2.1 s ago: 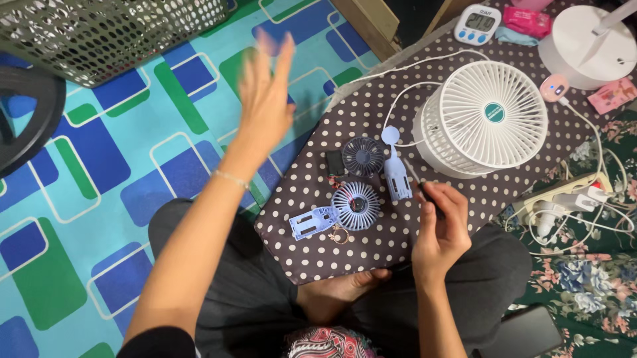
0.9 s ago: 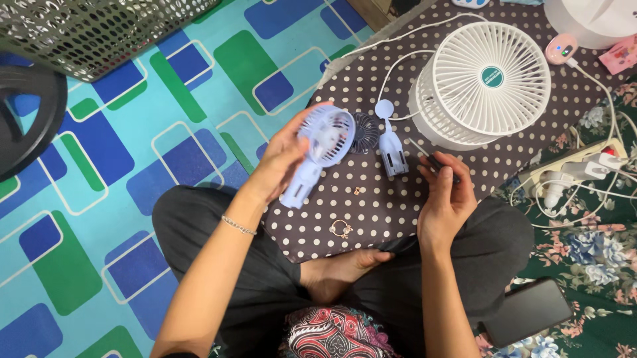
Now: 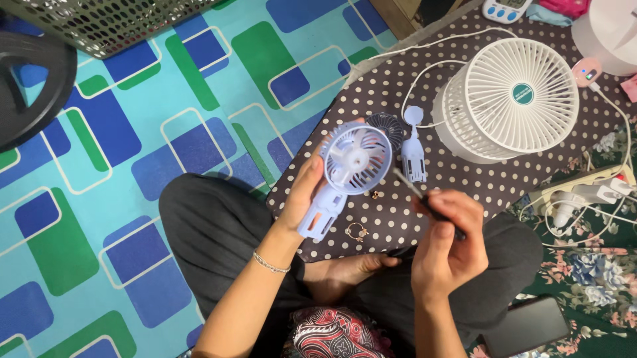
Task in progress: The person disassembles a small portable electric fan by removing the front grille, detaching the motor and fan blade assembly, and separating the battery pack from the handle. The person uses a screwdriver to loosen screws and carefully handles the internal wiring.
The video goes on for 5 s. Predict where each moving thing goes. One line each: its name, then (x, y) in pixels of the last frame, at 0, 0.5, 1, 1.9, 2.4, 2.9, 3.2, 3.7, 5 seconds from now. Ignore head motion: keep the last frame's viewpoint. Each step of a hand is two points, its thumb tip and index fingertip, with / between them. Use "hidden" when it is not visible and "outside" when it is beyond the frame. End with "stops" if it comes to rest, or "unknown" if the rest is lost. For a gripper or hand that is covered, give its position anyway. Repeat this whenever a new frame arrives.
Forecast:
light blue handheld fan body: (346, 174) (350, 184) (355, 190) (350, 190) (329, 186) (335, 182) stops
black-handled screwdriver: (426, 202) (394, 213) (426, 199) (440, 191) hidden hidden hidden hidden hidden
left hand: (319, 158)/(356, 129) (324, 175)/(360, 135) (346, 196)/(357, 137) (326, 188)/(350, 139) (298, 179)/(334, 161) (305, 170)/(334, 154) (314, 173)/(336, 142) (324, 171)/(344, 142) (311, 164)/(344, 162)
right hand: (446, 219)/(439, 201) (405, 228)/(408, 212) (406, 208)/(413, 202) (419, 178)/(418, 186) (381, 46)/(382, 15) (368, 153)/(366, 138) (367, 170)/(366, 152) (375, 165)/(373, 156) (392, 161)/(387, 152)

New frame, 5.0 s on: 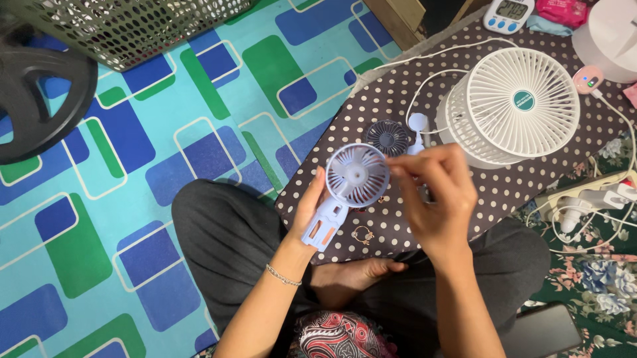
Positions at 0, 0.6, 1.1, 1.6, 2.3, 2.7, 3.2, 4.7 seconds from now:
black-handled screwdriver: hidden (406, 151) (408, 174) (408, 174) (410, 221) (444, 212) (430, 204) hidden
left hand: (319, 171)/(352, 170) (315, 161)/(347, 159) (320, 161)/(351, 159) (327, 168)/(354, 156) (330, 172)/(357, 157) (334, 176)/(359, 156) (326, 164)/(365, 143) (340, 176)/(318, 146)
right hand: (399, 167)/(394, 159) (382, 197)/(376, 182) (394, 204)/(382, 187) (394, 202)/(382, 180) (393, 210)/(397, 200) (458, 216)/(451, 206) (453, 211)/(454, 207) (378, 204)/(387, 178)

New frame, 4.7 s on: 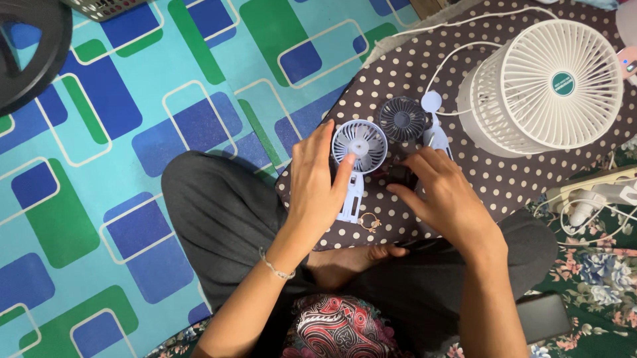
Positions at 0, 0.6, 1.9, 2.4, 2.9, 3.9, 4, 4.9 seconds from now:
black-handled screwdriver: hidden (414, 188) (387, 164) (385, 168) (386, 171) (396, 171) stops
black battery pack with wires: (400, 176) (436, 173) stops
left hand: (353, 155)/(329, 119) (352, 182)/(332, 123) (362, 175)/(335, 118) (362, 173)/(334, 118) (363, 173)/(335, 119) (368, 176)/(339, 117) stops
right hand: (394, 188)/(407, 160) (420, 195)/(424, 152) (386, 169)/(395, 166) (385, 174)/(390, 171) (387, 178)/(394, 176) (397, 175)/(411, 181) (393, 175)/(408, 184) (396, 176)/(404, 176)

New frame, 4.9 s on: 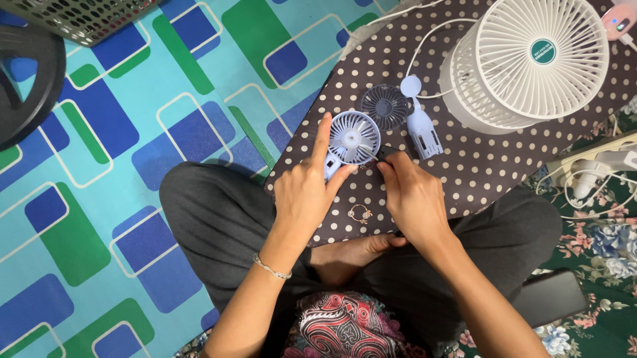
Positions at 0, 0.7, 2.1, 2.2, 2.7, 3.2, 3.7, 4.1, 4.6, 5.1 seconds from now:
black-handled screwdriver: (379, 160) (380, 161) (390, 163) (391, 164) (392, 162) (391, 163) (404, 155) (391, 159) (390, 159) (384, 159)
left hand: (356, 166)/(323, 114) (355, 169)/(326, 115) (365, 179)/(348, 110) (365, 179)/(348, 109) (365, 180)/(349, 111) (364, 182)/(349, 111) (372, 170)/(341, 104) (356, 161)/(352, 127) (355, 157)/(358, 121) (356, 156)/(358, 122)
right hand: (383, 165)/(391, 164) (385, 163)/(388, 167) (396, 165)/(401, 167) (397, 165)/(400, 168) (401, 162)/(400, 169) (395, 164)/(396, 169) (405, 158)/(416, 160) (392, 161)/(407, 165) (392, 163)/(405, 168) (386, 162)/(401, 168)

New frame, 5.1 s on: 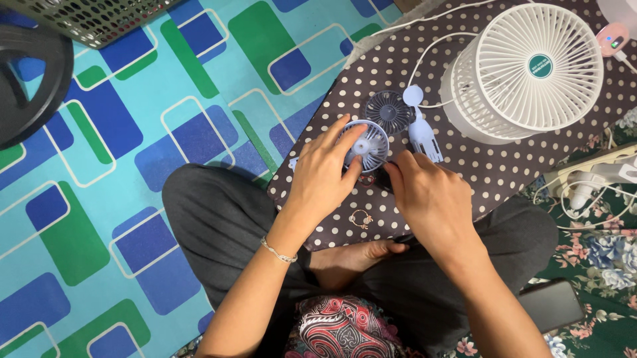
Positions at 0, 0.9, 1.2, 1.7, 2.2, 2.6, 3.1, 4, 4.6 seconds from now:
light blue handheld fan body: (358, 149) (363, 155) (365, 154) (365, 151) (365, 149) (370, 146) stops
black-handled screwdriver: (387, 162) (402, 164) (401, 164) (388, 168) (392, 166) (391, 166) (393, 164) stops
left hand: (359, 159)/(362, 126) (352, 159)/(359, 131) (361, 162)/(361, 129) (366, 158)/(358, 134) (364, 155)/(360, 123) (363, 150)/(367, 103) (362, 140)/(362, 99) (358, 138)/(364, 101) (359, 136)/(365, 101)
right hand: (389, 165)/(403, 171) (409, 167)/(415, 170) (406, 165)/(416, 167) (389, 169)/(405, 183) (400, 169)/(404, 173) (397, 168)/(402, 171) (398, 165)/(402, 172) stops

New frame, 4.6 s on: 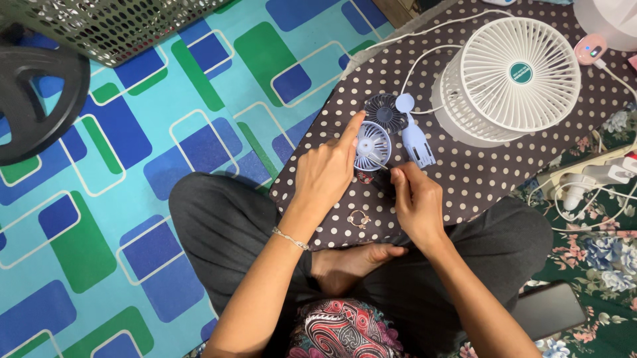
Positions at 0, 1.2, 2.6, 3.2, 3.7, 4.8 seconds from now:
light blue handheld fan body: (364, 148) (358, 159) (348, 160) (335, 153) (322, 149) (334, 163)
black-handled screwdriver: (390, 171) (398, 160) (405, 165) (433, 174) (424, 167) (416, 183)
black battery pack with wires: (383, 181) (383, 181) (383, 181) (384, 173) (366, 163) (399, 199)
left hand: (355, 142)/(360, 110) (367, 186)/(360, 124) (346, 196)/(327, 142) (327, 173)/(340, 158) (310, 168)/(347, 164) (327, 193)/(361, 168)
right hand: (396, 168)/(395, 178) (403, 165)/(408, 163) (400, 168)/(406, 165) (436, 182)/(442, 172) (418, 183)/(417, 174) (390, 213)/(415, 187)

